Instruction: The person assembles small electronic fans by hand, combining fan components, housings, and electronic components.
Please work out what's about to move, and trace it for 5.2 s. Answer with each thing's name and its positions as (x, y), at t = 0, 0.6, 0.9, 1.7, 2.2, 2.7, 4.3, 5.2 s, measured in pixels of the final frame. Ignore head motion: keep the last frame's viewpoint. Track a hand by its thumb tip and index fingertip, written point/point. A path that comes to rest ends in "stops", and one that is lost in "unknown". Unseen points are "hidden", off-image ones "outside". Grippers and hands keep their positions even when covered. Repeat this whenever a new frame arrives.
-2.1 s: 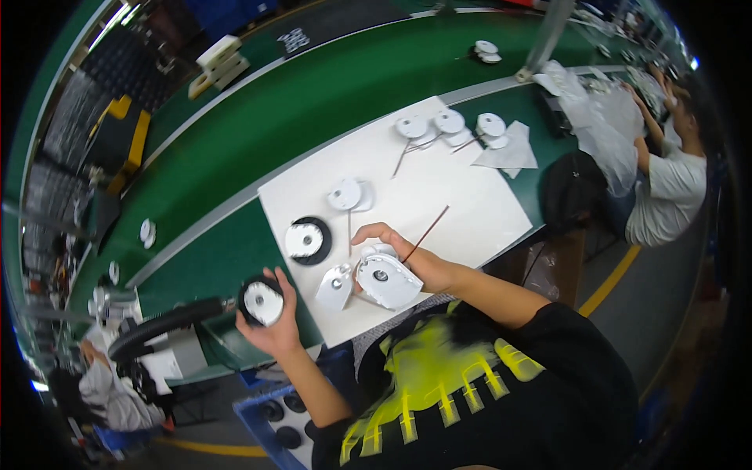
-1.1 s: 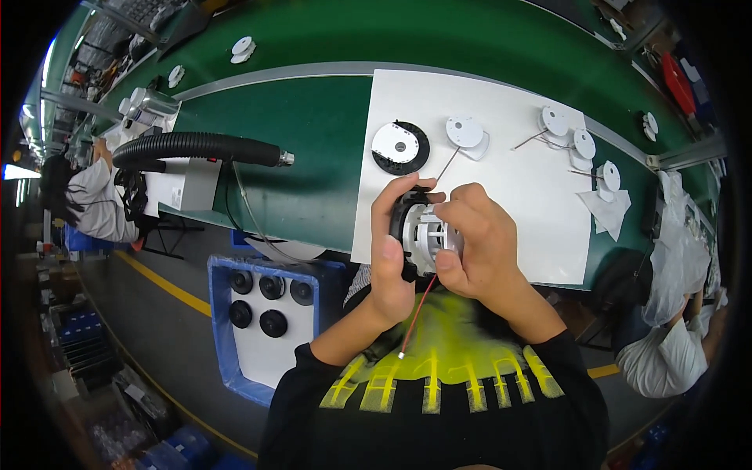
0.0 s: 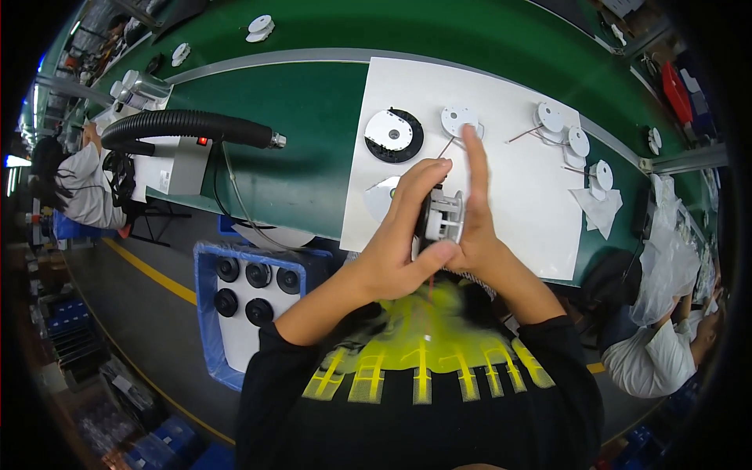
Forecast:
black round fan housing with white plate: (422, 221) (474, 61) (496, 62) (588, 80) stops
white fan motor module with red wire: (444, 217) (485, 58) (486, 42) (599, 83) stops
black round fan housing with white plate: (394, 135) (394, 135) (389, 140) (306, 152) (259, 200) (272, 241) (396, 241) (514, 61)
white fan motor module with red wire: (461, 122) (461, 122) (461, 122) (442, 155) (321, 148) (317, 152) (413, 241) hidden
left hand: (450, 251)/(442, 168) (382, 139)/(355, 104) (380, 133)/(358, 99) (272, 146)/(291, 113) (225, 208)/(238, 175) (241, 244)/(256, 211) (416, 275)/(413, 181) (361, 178)/(354, 155)
right hand: (438, 251)/(468, 184) (478, 56)/(484, 27) (474, 38)/(475, 9) (455, 131)/(443, 102) (338, 110)/(314, 122) (328, 126)/(304, 133) (422, 267)/(383, 204) (508, 48)/(513, 27)

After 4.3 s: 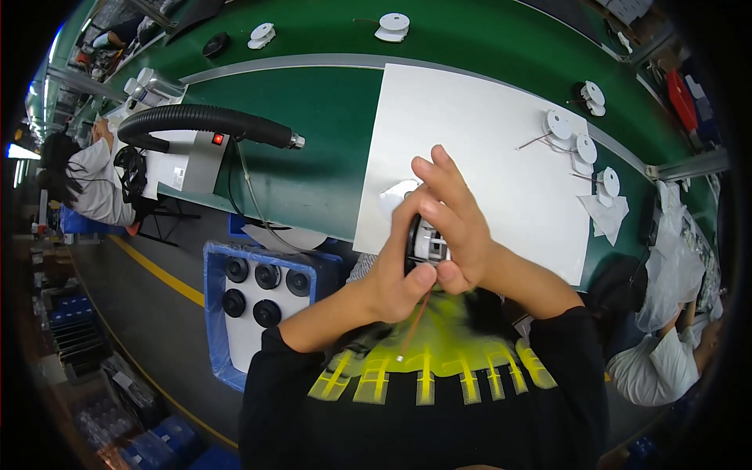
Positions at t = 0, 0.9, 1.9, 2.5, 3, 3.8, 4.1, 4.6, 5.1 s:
black round fan housing with white plate: (414, 242) (525, 70) (563, 88) stops
white fan motor module with red wire: (431, 241) hidden (575, 89) stops
white fan motor module with red wire: (392, 27) (392, 27) (459, 79) (530, 205) (528, 217) (468, 203) (372, 128) (312, 152) (363, 143)
black round fan housing with white plate: (216, 45) (216, 45) (216, 45) (263, 33) (290, 134) (293, 153) (286, 172) (265, 239) (310, 153)
black round fan housing with white plate: hidden hidden (242, 37) (268, 42) (284, 145) (282, 199) stops
left hand: (433, 272)/(431, 186) (378, 183)/(372, 161) (277, 76)/(279, 69) (281, 44)/(268, 29) (293, 170)/(280, 119) (287, 147)/(308, 124) (268, 173)/(296, 148) (249, 246)/(271, 212) (287, 147)/(316, 124)
right hand: (439, 266)/(404, 204) (519, 58)/(524, 37) (519, 97)/(481, 88) (561, 208)/(541, 190) (529, 198)/(489, 186) (512, 170)/(477, 156) (406, 105)/(375, 110) (335, 129)/(315, 140) (414, 114)/(375, 120)

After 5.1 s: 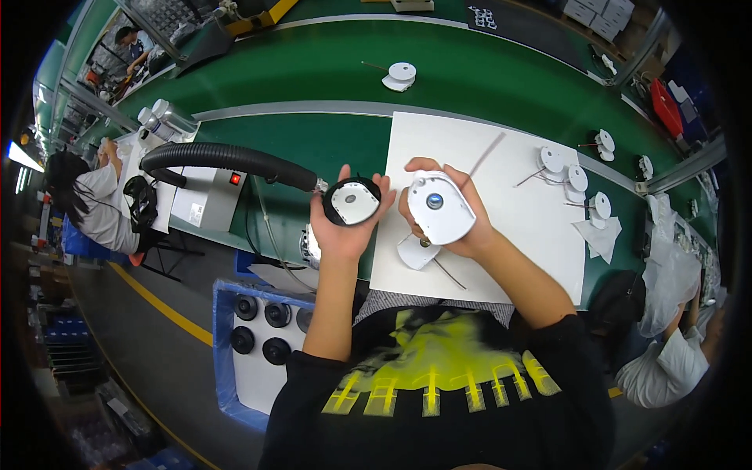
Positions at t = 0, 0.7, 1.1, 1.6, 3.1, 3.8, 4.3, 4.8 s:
white fan motor module with red wire: (439, 208) (428, 249) (433, 255) (435, 259) (564, 113) (618, 140) stops
black round fan housing with white plate: (351, 201) (415, 248) (418, 254) (421, 256) (556, 106) (611, 141) stops
black round fan housing with white plate: (311, 244) (311, 244) (311, 244) (311, 244) (342, 226) (306, 248) (349, 192) (304, 255)
white fan motor module with red wire: (399, 76) (399, 76) (399, 76) (399, 76) (399, 76) (539, 93) (549, 204) (342, 192)
left hand: (315, 190)/(343, 168) (406, 262)/(411, 202) (400, 261)/(418, 204) (419, 270)/(431, 210) (359, 240)/(336, 212) (303, 256)/(293, 231) (312, 185)/(326, 162) (267, 259)/(283, 224)
right hand: (444, 165)/(409, 170) (426, 263)/(429, 228) (433, 274)/(435, 237) (433, 273)/(425, 229) (552, 99)/(556, 81) (482, 89)/(480, 70) (510, 168)/(485, 153) (338, 164)/(326, 176)

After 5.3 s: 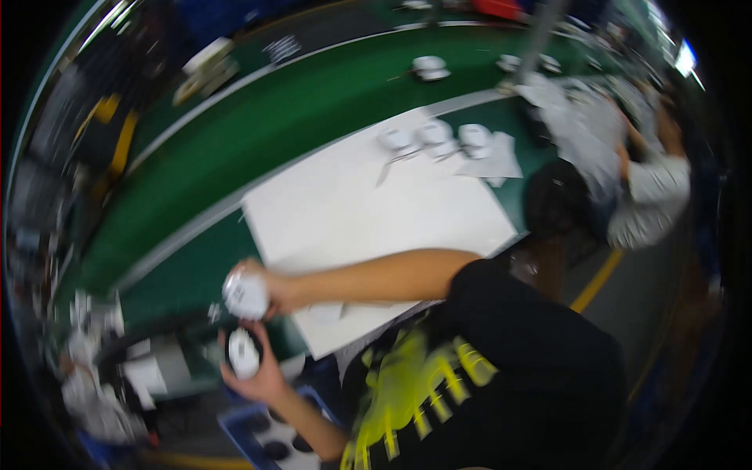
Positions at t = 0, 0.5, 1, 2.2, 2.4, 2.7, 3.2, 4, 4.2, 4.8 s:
black round fan housing with white plate: (243, 352) (272, 325) (281, 346) (345, 324) (332, 321) (326, 311) (351, 79) (402, 74) stops
white fan motor module with red wire: (246, 295) (265, 323) (285, 340) (351, 316) (341, 310) (336, 300) (346, 74) (411, 69) stops
white fan motor module with red wire: (328, 311) (328, 311) (328, 311) (328, 311) (328, 311) (328, 311) (328, 311) (332, 281) (353, 236) (363, 228)
black round fan housing with white plate: (298, 407) (298, 407) (298, 407) (298, 407) (298, 407) (298, 407) (302, 409) (306, 418) (296, 383) (319, 277)
black round fan housing with white plate: hidden hidden hidden hidden hidden hidden (308, 406) (310, 421) (296, 387) (324, 280)
left hand: (221, 360)/(221, 331) (245, 338)/(242, 293) (283, 367)/(253, 310) (364, 352)/(323, 282) (355, 344)/(298, 286) (360, 329)/(280, 291) (314, 412)/(308, 409) (320, 411)/(289, 413) (325, 380)/(278, 369) (342, 287)/(316, 252)
right hand: (237, 272)/(232, 291) (287, 272)/(276, 277) (301, 345)/(277, 314) (363, 336)/(313, 294) (357, 339)/(326, 303) (353, 324)/(308, 277) (343, 79)/(338, 61) (347, 299)/(313, 274) (370, 252)/(333, 222) (369, 240)/(351, 204)

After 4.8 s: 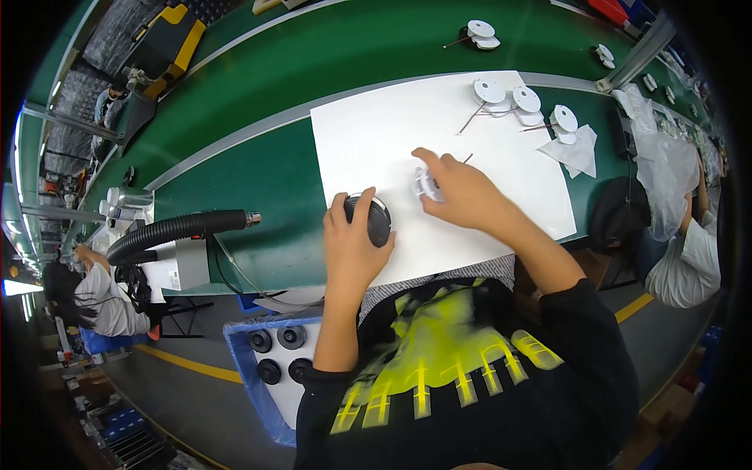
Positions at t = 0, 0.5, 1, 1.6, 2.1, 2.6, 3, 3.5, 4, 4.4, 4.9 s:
white fan motor module with red wire: (429, 183) (465, 171) (452, 170) (273, 216) (279, 221) (330, 204) (400, 207) (331, 270) (341, 270) (361, 273) (374, 268)
black round fan housing with white plate: (368, 220) (365, 220) (293, 212) (273, 298) (274, 320) (270, 240) (322, 252) (319, 275) (331, 271) (351, 271) (363, 280)
black round fan housing with white plate: (371, 223) (368, 224) (354, 219) stops
left hand: (387, 237)/(372, 193) (385, 235)/(368, 193) (261, 218)/(283, 190) (253, 318)/(249, 277) (250, 333)/(250, 302) (248, 238)/(255, 206) (270, 254)/(293, 209) (305, 302)/(308, 221) (328, 294)/(325, 216) (355, 301)/(350, 218) (391, 303)/(349, 227)
right hand: (431, 197)/(423, 154) (467, 153)/(462, 119) (450, 171)/(435, 139) (269, 190)/(264, 200) (277, 197)/(269, 214) (330, 166)/(304, 181) (409, 158)/(369, 177) (346, 289)/(329, 238) (360, 289)/(339, 243) (380, 297)/(355, 250) (400, 303)/(387, 211)

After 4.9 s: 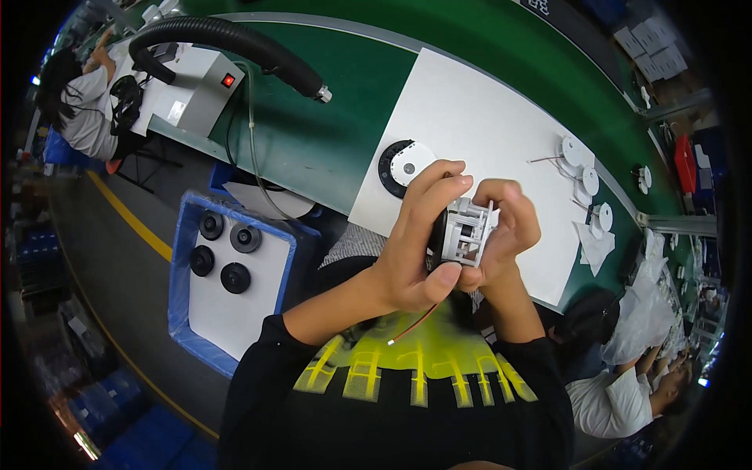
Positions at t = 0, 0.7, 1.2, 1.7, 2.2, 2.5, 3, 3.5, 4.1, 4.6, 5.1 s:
white fan motor module with red wire: (469, 231) (522, 233) (516, 239) (462, 238) (453, 237) (429, 240) (414, 239) (314, 222) (318, 219) stops
black round fan housing with white plate: (439, 235) (426, 206) (467, 204) stops
left hand: (456, 274)/(456, 178) (441, 225)/(438, 172) (484, 243)/(475, 176) (467, 269)/(460, 205) (451, 266)/(446, 207) (427, 268)/(418, 211) (413, 270)/(406, 215) (324, 235)/(305, 217) (328, 226)/(314, 214) (318, 208)/(318, 201) (323, 204)/(323, 207)
right hand: (449, 278)/(498, 190) (541, 254)/(540, 198) (518, 259)/(532, 215) (466, 260)/(470, 216) (452, 269)/(457, 220) (424, 275)/(431, 225) (407, 273)/(417, 226) (425, 272)/(434, 224) (396, 259)/(388, 235) (400, 246)/(393, 225) (403, 241)/(396, 222)

